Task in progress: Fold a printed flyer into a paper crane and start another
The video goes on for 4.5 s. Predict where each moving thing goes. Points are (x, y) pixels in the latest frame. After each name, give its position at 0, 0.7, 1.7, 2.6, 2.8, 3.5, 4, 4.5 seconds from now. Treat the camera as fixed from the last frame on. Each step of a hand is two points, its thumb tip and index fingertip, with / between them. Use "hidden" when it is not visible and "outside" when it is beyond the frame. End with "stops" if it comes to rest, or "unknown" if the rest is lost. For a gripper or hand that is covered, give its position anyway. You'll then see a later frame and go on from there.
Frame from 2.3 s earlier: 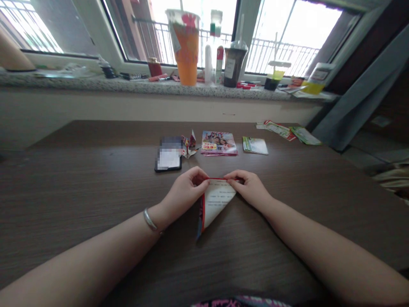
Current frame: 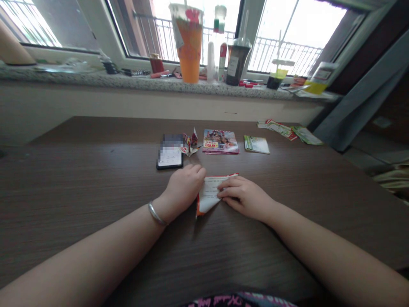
square printed flyer with a photo side and a red-bordered white text side: (211, 190) (211, 190) (215, 178) (217, 176) (217, 177) (215, 180) (215, 180) (218, 176)
left hand: (200, 177)/(200, 181) (202, 178)/(202, 180) (214, 195)/(221, 191) (215, 197)/(218, 192) (211, 197)/(211, 196) (185, 199)/(188, 205) (191, 192)/(189, 197) (214, 204)/(222, 196)
right hand: (224, 199)/(218, 200) (223, 197)/(219, 198) (227, 188)/(222, 188) (228, 188)/(221, 185) (228, 189)/(222, 185) (228, 190)/(221, 187) (229, 191)/(222, 188) (229, 186)/(224, 186)

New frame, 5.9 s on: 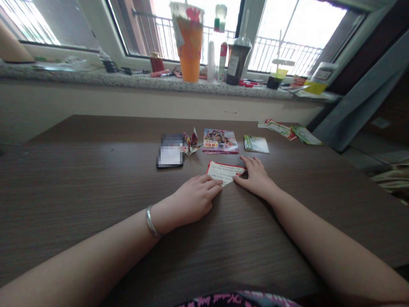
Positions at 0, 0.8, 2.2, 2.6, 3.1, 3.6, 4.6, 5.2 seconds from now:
left hand: (212, 200)/(223, 192) (211, 200)/(223, 192) (208, 184)/(212, 166) (202, 175)/(211, 160) (202, 168)/(206, 168) (206, 172)/(209, 174) (204, 173)/(208, 164) (208, 180)/(207, 164)
right hand: (234, 177)/(241, 157) (245, 170)/(247, 157) (233, 183)/(226, 171) (235, 179)/(231, 170) (236, 178)/(233, 175) (237, 180)/(235, 182) (231, 190)/(222, 189) (229, 194)/(219, 193)

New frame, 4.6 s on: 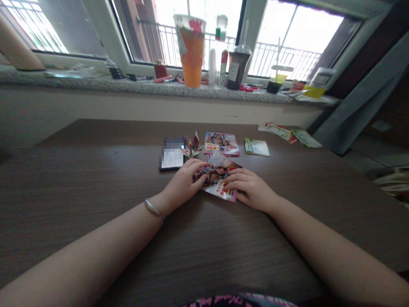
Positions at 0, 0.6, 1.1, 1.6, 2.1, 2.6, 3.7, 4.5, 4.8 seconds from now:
left hand: (206, 175)/(210, 166) (210, 183)/(209, 167) (211, 186)/(220, 186) (213, 192)/(221, 184) (212, 190)/(221, 185) (215, 196)/(221, 197) (216, 190)/(214, 195) (214, 197)/(216, 191) (211, 207)/(218, 187)
right hand: (232, 191)/(224, 191) (231, 196)/(221, 195) (231, 198)/(219, 197) (237, 191)/(228, 188) (236, 191)/(226, 184) (232, 193)/(227, 193) (229, 195)/(224, 194) (237, 181)/(231, 180) (236, 187)/(228, 182)

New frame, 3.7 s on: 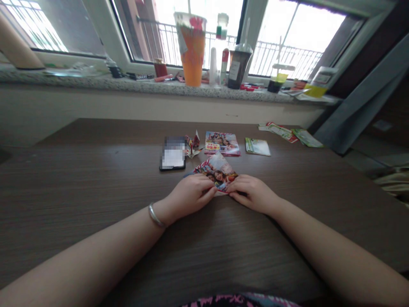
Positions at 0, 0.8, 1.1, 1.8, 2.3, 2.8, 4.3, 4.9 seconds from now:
square printed flyer with a photo side and a red-bordered white text side: (219, 176) (220, 177) (220, 182) (219, 177) (222, 179) (224, 180) (222, 189) (222, 191)
left hand: (217, 190)/(216, 195) (216, 197)/(218, 191) (213, 207)/(219, 187) (210, 185)/(210, 187) (211, 185)/(221, 170) (210, 184)/(223, 177) (215, 192)/(217, 191) (215, 187)/(220, 180)
right hand: (231, 195)/(225, 195) (239, 181)/(233, 180) (238, 187)/(230, 182) (234, 192)/(226, 189) (237, 186)/(237, 189) (234, 182)/(230, 175) (233, 184)/(229, 179) (232, 181)/(228, 178)

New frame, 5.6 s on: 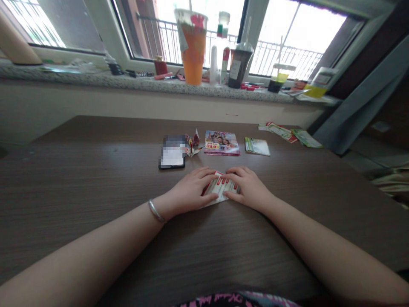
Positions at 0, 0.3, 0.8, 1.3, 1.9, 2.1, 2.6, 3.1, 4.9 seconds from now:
square printed flyer with a photo side and a red-bordered white text side: (221, 189) (222, 186) (223, 179) stops
left hand: (218, 196)/(220, 177) (219, 197)/(219, 177) (214, 189)/(223, 189) (215, 193)/(227, 186) (216, 195)/(228, 184) (216, 195)/(226, 187) (216, 196)/(223, 188) (215, 197)/(222, 188) (194, 184)/(207, 193)
right hand: (225, 194)/(221, 177) (226, 188)/(223, 174) (228, 185)/(225, 172) (231, 184)/(225, 186) (231, 187)/(226, 186) (234, 186)/(230, 188) (248, 183)/(244, 187) (259, 181)/(253, 187) (238, 186)/(231, 185)

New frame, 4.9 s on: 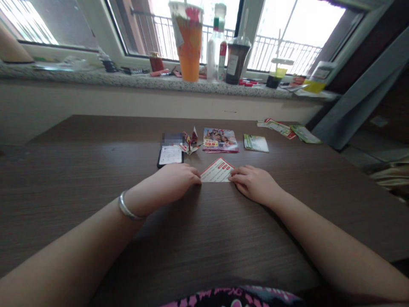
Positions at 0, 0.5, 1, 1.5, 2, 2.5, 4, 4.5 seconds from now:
square printed flyer with a photo side and a red-bordered white text side: (220, 172) (220, 172) (220, 173) (218, 175) (216, 181) (225, 190) (219, 181) (219, 179)
right hand: (236, 182)/(230, 181) (237, 182)/(230, 182) (237, 183)/(230, 182) (236, 182)/(228, 181) (235, 185)/(226, 184) (228, 187)/(222, 172) (228, 197)/(222, 187) (230, 189)/(229, 187)

